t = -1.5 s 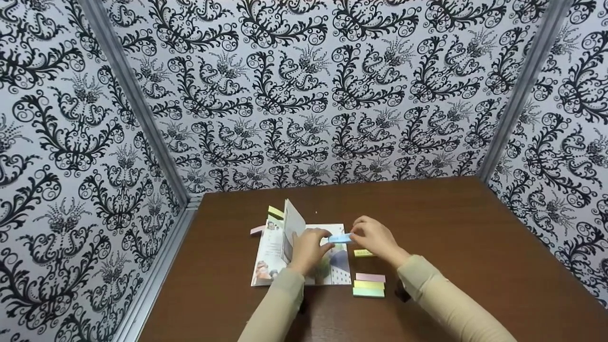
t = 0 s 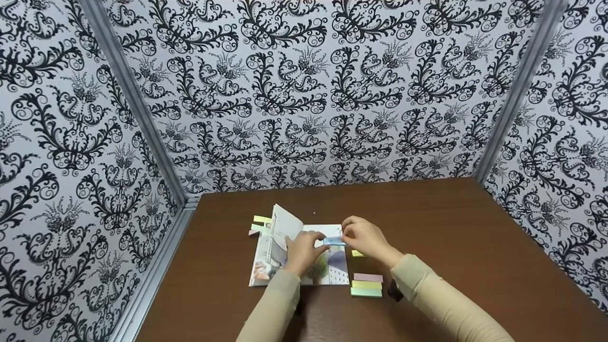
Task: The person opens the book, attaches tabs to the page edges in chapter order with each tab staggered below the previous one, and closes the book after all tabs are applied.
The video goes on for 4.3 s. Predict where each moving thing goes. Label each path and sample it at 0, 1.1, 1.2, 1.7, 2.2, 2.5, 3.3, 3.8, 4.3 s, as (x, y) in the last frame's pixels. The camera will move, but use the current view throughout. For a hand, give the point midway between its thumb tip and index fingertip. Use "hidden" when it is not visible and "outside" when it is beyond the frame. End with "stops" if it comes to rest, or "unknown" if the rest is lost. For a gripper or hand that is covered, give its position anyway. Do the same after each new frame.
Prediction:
blue sticky tab pad: (333, 242) (344, 262) (348, 269) (361, 298) (365, 298) stops
single blue sticky tab: (333, 238) (345, 232) (347, 232) (352, 233) (358, 233) (359, 234) (365, 235) (359, 241) (353, 252)
left hand: (329, 245) (334, 266) (339, 273) (350, 298) (352, 304) (352, 303) (354, 284) (338, 266) (332, 260)
right hand: (344, 242) (357, 234) (359, 233) (365, 234) (368, 236) (370, 237) (378, 236) (373, 243) (369, 255)

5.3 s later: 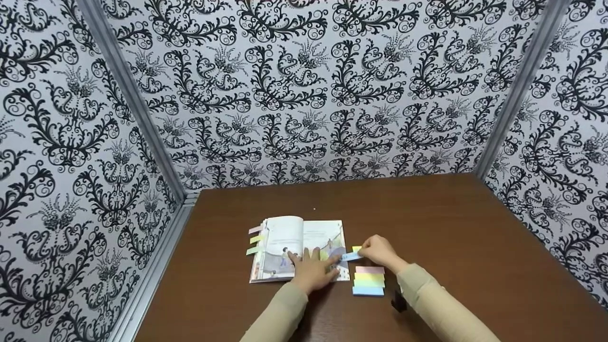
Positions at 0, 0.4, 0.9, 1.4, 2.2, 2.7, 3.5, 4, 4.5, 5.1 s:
right hand: (368, 257) (367, 258) (371, 260) (349, 292) (346, 295) (345, 294) (346, 294) (346, 294) (350, 289) (358, 285)

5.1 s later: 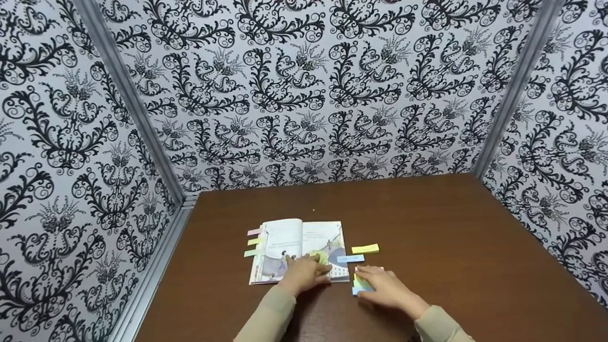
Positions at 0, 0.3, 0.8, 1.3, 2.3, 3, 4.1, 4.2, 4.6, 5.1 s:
single blue sticky tab: (351, 258) (351, 258) hidden hidden hidden hidden hidden hidden (252, 253) (250, 260)
left hand: (333, 278) (333, 279) (331, 263) (332, 279) (326, 277) (326, 265) (296, 243) (297, 242) (315, 254) (308, 257)
right hand: (357, 285) (356, 287) (355, 287) (353, 286) (353, 286) (344, 291) (301, 285) (300, 286) (297, 292) (302, 287)

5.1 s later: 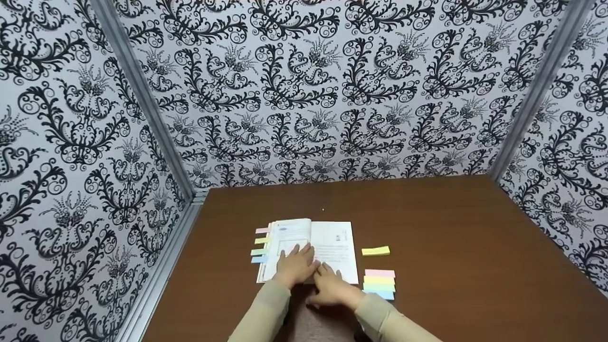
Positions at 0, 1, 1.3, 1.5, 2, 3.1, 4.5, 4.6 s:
left hand: (317, 258) (311, 254) (307, 254) stops
right hand: (311, 288) (311, 288) (311, 286) (310, 273) (310, 254) (309, 234) (303, 270) (304, 274)

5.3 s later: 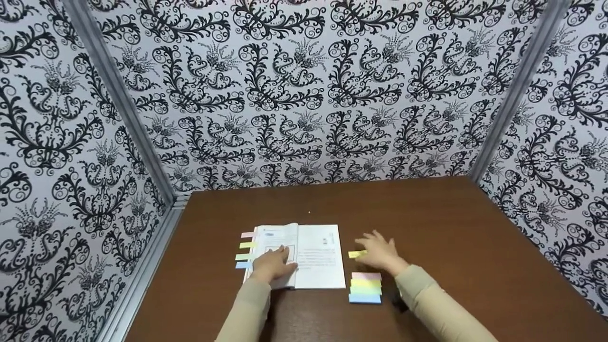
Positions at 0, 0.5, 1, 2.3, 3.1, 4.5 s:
yellow sticky tab pad: (360, 254) (361, 254) (361, 254) (329, 249) (327, 251) (327, 258)
left hand: (293, 260) (293, 259) (294, 258) (322, 255) (319, 258) (318, 263)
right hand: (356, 254) (365, 259) (366, 258) (335, 253) stops

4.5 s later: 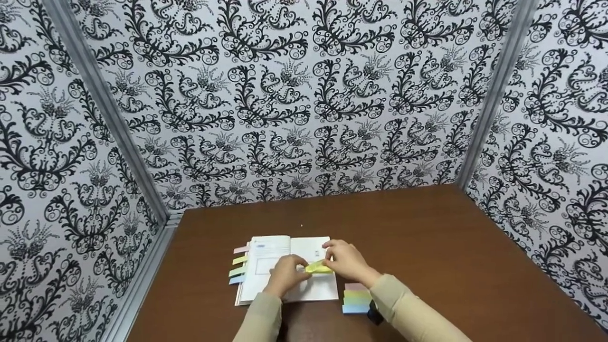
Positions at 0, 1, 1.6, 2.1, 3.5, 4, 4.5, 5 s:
blue sticky tab pad: (356, 309) (356, 309) (356, 309) (356, 309) (374, 277) (374, 269) stops
yellow sticky tab pad: (319, 270) (329, 285) (331, 315) (327, 318) (354, 285) (354, 277) stops
single yellow sticky tab: (316, 266) (342, 258) (329, 322) outside (342, 308) (345, 290) (344, 277) (340, 285)
pink, yellow and green tab pads: (357, 294) (357, 294) (357, 294) (357, 294) (364, 265) (365, 258) stops
left hand: (311, 275) (321, 289) (322, 316) (325, 322) (323, 312) (323, 308) (327, 295) (332, 293)
right hand: (327, 266) (355, 265) (344, 318) outside (355, 304) (359, 291) (357, 281) (354, 290)

